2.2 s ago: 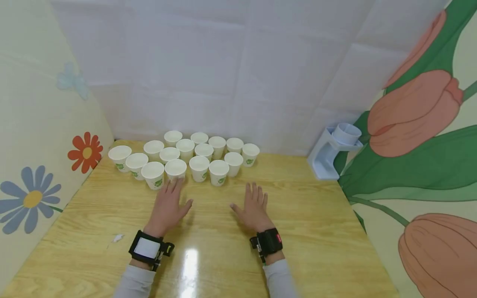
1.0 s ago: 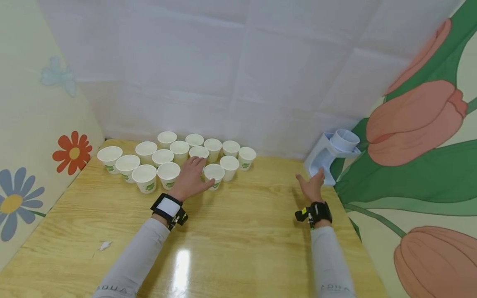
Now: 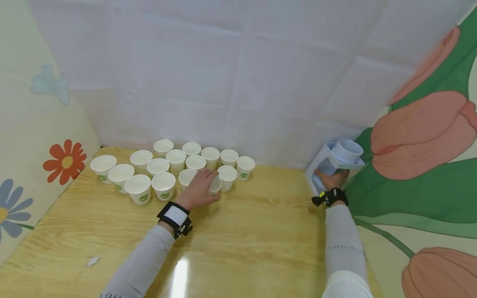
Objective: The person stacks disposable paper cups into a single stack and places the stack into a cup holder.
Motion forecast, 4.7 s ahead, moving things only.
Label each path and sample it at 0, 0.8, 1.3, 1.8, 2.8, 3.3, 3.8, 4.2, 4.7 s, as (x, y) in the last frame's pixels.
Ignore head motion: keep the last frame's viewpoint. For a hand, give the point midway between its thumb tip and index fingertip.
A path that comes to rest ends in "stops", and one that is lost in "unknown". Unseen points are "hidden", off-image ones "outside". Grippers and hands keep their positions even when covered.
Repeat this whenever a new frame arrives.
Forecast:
light blue plastic cup holder: (335, 165) (334, 162) (332, 166) (327, 173) (298, 198) (295, 202) stops
white paper cup with green logo: (214, 185) (213, 186) (212, 189) (212, 194) (217, 213) (214, 219) (213, 219) (210, 218) (208, 222)
left hand: (229, 184) (226, 185) (227, 187) (227, 193) (233, 213) (231, 220) (229, 219) (227, 215) (218, 199)
right hand: (341, 165) (338, 163) (335, 162) (327, 164) (299, 190) (296, 192) (293, 196) (295, 209) (263, 231)

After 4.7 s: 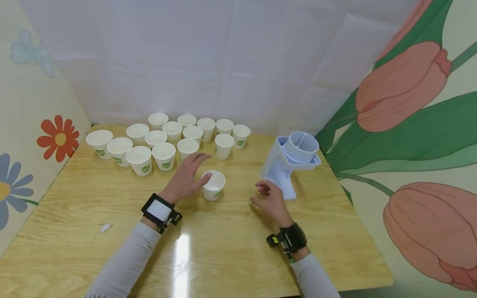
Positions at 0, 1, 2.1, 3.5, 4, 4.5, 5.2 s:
white paper cup with green logo: (139, 161) hidden (141, 162) (160, 146) (187, 152) (201, 163) (209, 173)
left hand: (221, 165) (175, 145) (153, 156) (169, 135) (198, 141) (214, 152) (226, 163)
right hand: (263, 192) (213, 183) stops

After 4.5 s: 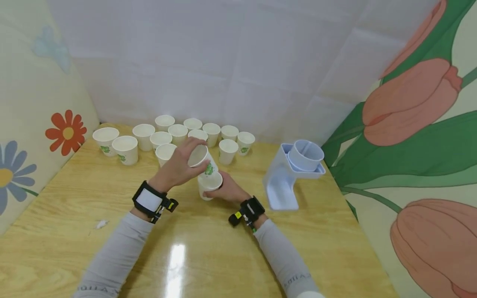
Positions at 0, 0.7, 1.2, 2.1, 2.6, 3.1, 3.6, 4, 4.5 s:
white paper cup with green logo: (203, 163) (211, 174) (211, 174) (213, 180) (214, 183) (214, 184) (210, 181) stops
left hand: (218, 154) (229, 165) (229, 167) (230, 177) (232, 182) (232, 181) (208, 158) (190, 155) (185, 156)

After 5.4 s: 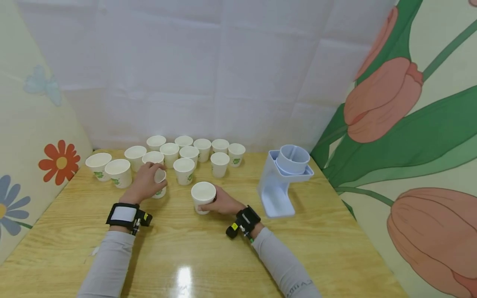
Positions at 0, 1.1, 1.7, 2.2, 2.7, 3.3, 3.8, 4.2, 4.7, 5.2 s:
white paper cup with green logo: (203, 199) (203, 201) (203, 200) (204, 203) (204, 203) (204, 204) (205, 204) (206, 205) (206, 210) (205, 206)
white paper cup with green logo: (159, 183) (170, 178) (185, 176) (195, 186) (193, 186) (199, 190) (203, 189) (206, 189) (211, 194) (207, 194)
left hand: (173, 176) (183, 168) (197, 168) (211, 177) (210, 178) (219, 183) (222, 181) (225, 181) (227, 187) (221, 181)

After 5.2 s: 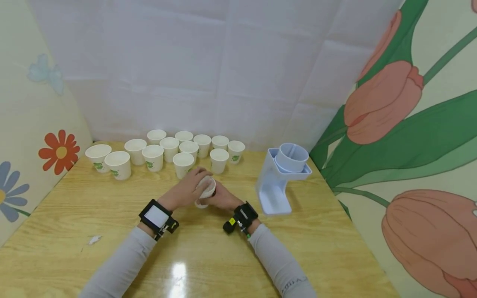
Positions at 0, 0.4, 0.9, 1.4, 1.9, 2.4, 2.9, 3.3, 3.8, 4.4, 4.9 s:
white paper cup with green logo: (118, 165) (118, 165) (118, 165) (129, 161) (130, 169) (129, 174) (137, 167) (146, 154) (172, 152) (188, 162) (195, 168)
left hand: (220, 177) (175, 159) (140, 154) (136, 158) (137, 162) (140, 167) (145, 157) (156, 145) (183, 144) (198, 151) (206, 157)

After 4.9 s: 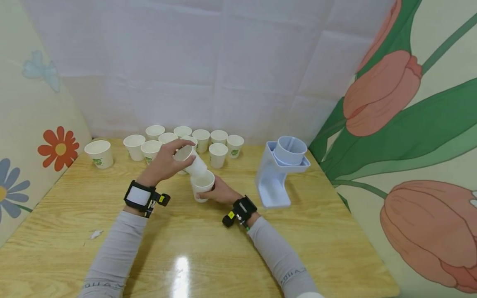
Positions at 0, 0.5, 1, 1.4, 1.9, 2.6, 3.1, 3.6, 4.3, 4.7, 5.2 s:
white paper cup with green logo: (191, 161) (194, 166) (200, 170) (202, 173) (205, 177) stops
left hand: (204, 152) (210, 157) (217, 164) (221, 167) (223, 175) (222, 178) (222, 177) (220, 172) (172, 153) (135, 140) (115, 140)

